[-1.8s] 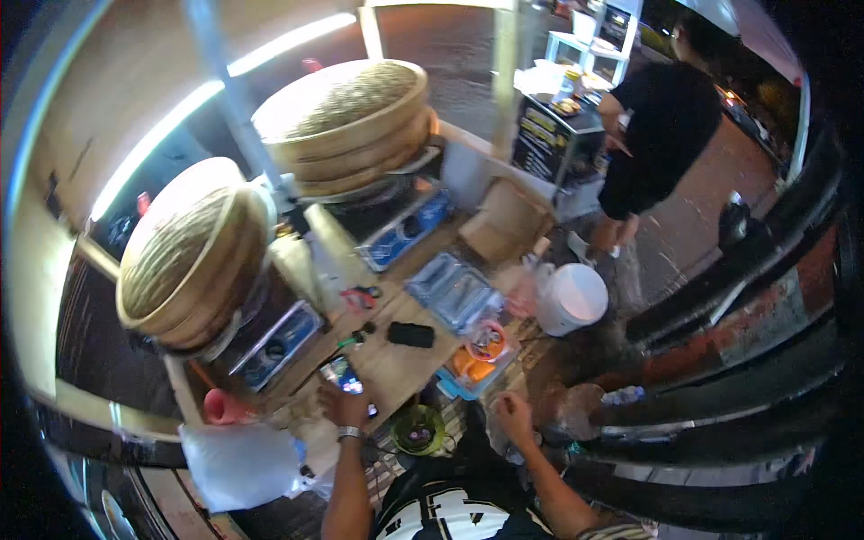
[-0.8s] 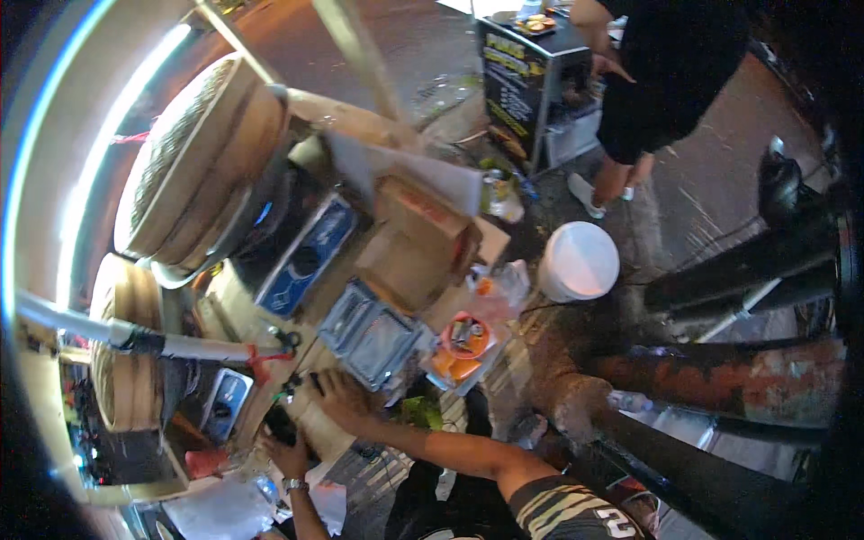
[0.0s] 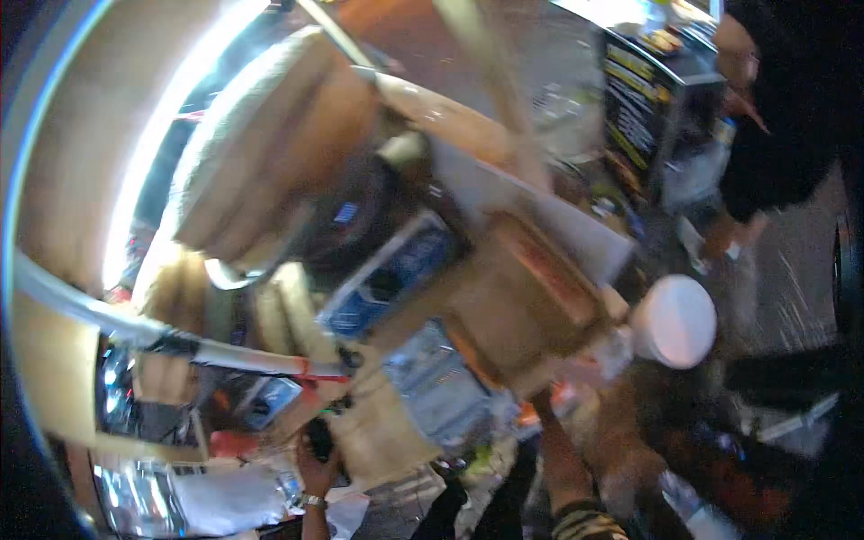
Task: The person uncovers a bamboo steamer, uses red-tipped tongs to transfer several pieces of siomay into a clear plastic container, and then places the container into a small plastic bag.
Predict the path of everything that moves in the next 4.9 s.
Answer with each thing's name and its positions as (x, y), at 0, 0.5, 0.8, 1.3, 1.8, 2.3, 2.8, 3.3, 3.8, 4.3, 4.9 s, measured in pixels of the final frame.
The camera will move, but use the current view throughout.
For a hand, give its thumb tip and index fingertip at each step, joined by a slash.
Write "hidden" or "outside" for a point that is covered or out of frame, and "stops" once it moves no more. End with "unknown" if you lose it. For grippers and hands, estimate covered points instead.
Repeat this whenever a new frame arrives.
woven bamboo steamer lid: (159, 304) (159, 304) (159, 304) (159, 304) (161, 313) (161, 303) (138, 334) (153, 421) (170, 433) (187, 435) (183, 418)
left hand: (339, 452)/(306, 431) (352, 444)/(310, 424) (346, 447)/(307, 427) (118, 508)/(125, 501) (157, 370)/(173, 360) (149, 342)/(166, 340) (154, 388)/(156, 373) (141, 461)/(140, 455) (159, 457)/(146, 449) (173, 448)/(161, 442) (97, 461)/(96, 440)
right hand: (522, 387)/(526, 382) (521, 379)/(524, 376) (486, 395)/(487, 391) (266, 475)/(265, 468) (179, 313)/(175, 276) (170, 296)/(171, 265) (125, 379)/(108, 358) (171, 434)/(170, 430) (205, 416)/(197, 415) (224, 419)/(217, 414) (198, 469)/(198, 460)

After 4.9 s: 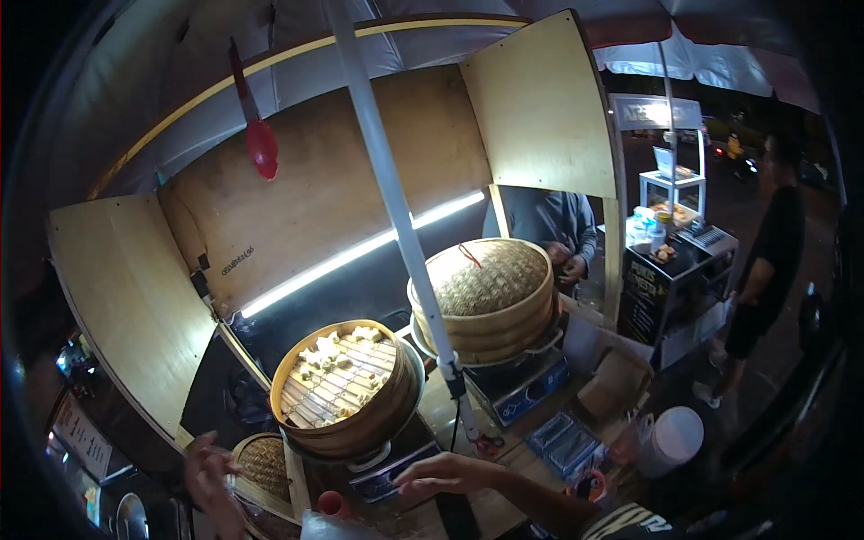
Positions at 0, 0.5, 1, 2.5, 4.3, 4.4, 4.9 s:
woven bamboo steamer lid: (482, 282) (482, 282) (479, 281) (264, 341) (247, 346) (200, 351) (75, 322)
left hand: (209, 458)/(206, 437) (425, 322)/(431, 342) (410, 339)/(406, 336) (232, 400)/(241, 406) (195, 417)/(207, 420) (157, 429)/(175, 428) unknown
right hand: (415, 489)/(399, 488) (532, 473)/(514, 475) (565, 460)/(549, 462) (369, 399)/(343, 375) (373, 370)/(339, 356) (354, 368)/(309, 359) (206, 363)/(77, 336)

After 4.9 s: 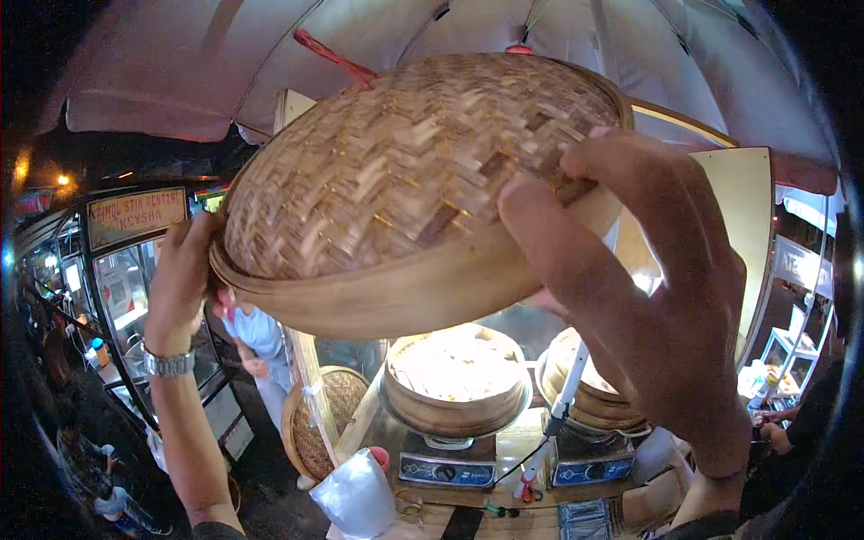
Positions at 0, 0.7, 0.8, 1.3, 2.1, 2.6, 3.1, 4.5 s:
woven bamboo steamer lid: (419, 189) (398, 251) (398, 269) (395, 199) (346, 43) (407, 85) (399, 98) hidden
left hand: (206, 213)/(224, 237) (200, 327)/(205, 316) (212, 348)/(218, 338) (186, 284)/(200, 284) (193, 535)/(237, 526) (226, 510)/(257, 503) (252, 505)/(284, 495) (582, 524)/(591, 510)
right hand: (545, 289)/(508, 212) (515, 381)/(493, 360) (506, 399)/(488, 387) (523, 315)/(500, 277) (395, 46)/(393, 8) (424, 83)/(418, 52) (400, 78)/(398, 38) outside

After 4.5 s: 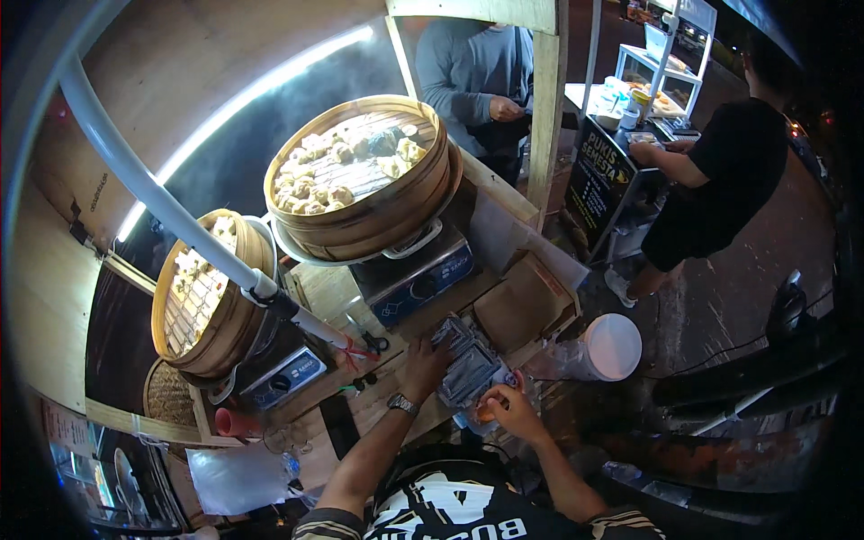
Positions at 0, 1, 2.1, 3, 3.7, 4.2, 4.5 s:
clear plastic clamshell container: (470, 364) (471, 375) (470, 378) (395, 409) (322, 466) (332, 443) (343, 434)
left hand: (449, 354)/(449, 334) (443, 363)/(441, 340) (440, 359)/(439, 341) (378, 419)/(416, 415) (301, 480)/(319, 470) (309, 448)/(331, 443) (312, 446)/(339, 436)
right hand: (489, 400)/(486, 397) (500, 396)/(497, 395) (494, 390)/(493, 388) (427, 392)/(425, 390) (415, 377)/(415, 372) (346, 474)/(339, 456) (355, 467)/(352, 461)

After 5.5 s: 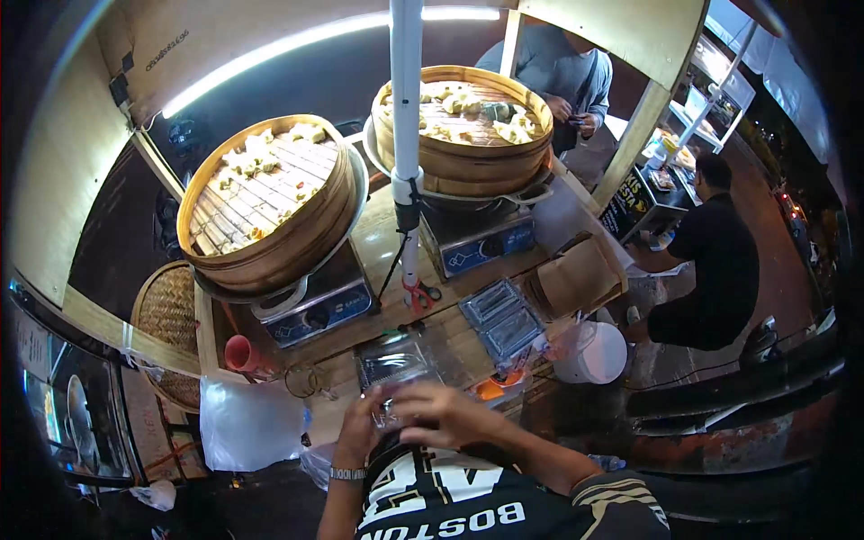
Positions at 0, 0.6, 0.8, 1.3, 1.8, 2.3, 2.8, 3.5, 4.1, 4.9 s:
red-tipped tongs: hidden hidden hidden hidden hidden hidden hidden hidden (269, 54) (280, 96)
clear plastic clamshell container: (398, 378) (350, 381) (351, 380) (347, 377) (345, 379) (340, 366) (344, 391) (253, 420) (190, 371) (175, 337)
clear plastic clamshell container: hidden (469, 342) (510, 287) (493, 313) (501, 325) stops
left hand: (374, 387)/(396, 387) (334, 400)/(351, 387) (328, 400)/(347, 385) (327, 397)/(344, 381) (324, 400)/(343, 387) (348, 391)/(372, 383) (310, 447)/(332, 442) (220, 447)/(242, 449) (166, 401)/(193, 397) (151, 370)/(180, 356)
right hand: (407, 424)/(400, 407) (455, 367)/(460, 360) (521, 332)/(524, 326) (494, 338)/(497, 314) (489, 302)/(476, 288) (461, 332)/(436, 298) unknown

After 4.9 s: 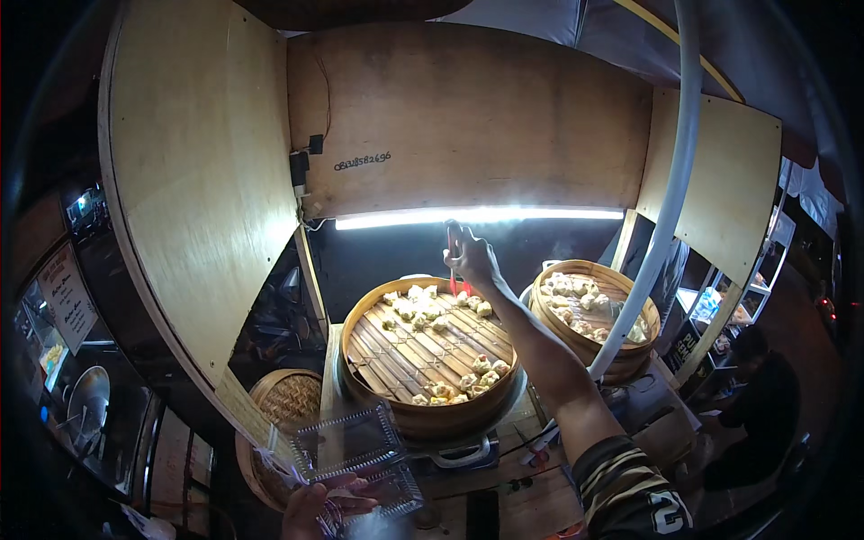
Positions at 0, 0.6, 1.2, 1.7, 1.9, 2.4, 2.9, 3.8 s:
red-tipped tongs: (456, 261) (457, 260) (458, 272) (465, 273) (413, 349) (439, 323) (493, 320) (511, 311)
clear plastic clamshell container: (358, 466) (362, 457) (356, 441) (358, 431) (356, 431) (365, 441) (362, 446) (357, 449)
left hand: (318, 487)/(352, 481) (331, 474)/(361, 465) (325, 453)/(351, 444) (320, 442)/(350, 433) (318, 442)/(348, 432) (312, 447)/(355, 444) (303, 454)/(346, 451) (302, 458)/(345, 455)
right hand: (445, 254)/(455, 223) (447, 253)/(457, 225) (446, 266)/(464, 253) (473, 258)/(484, 253) (418, 331)/(425, 318) (438, 314)/(457, 294) (484, 318)/(500, 307) (499, 304)/(512, 292)

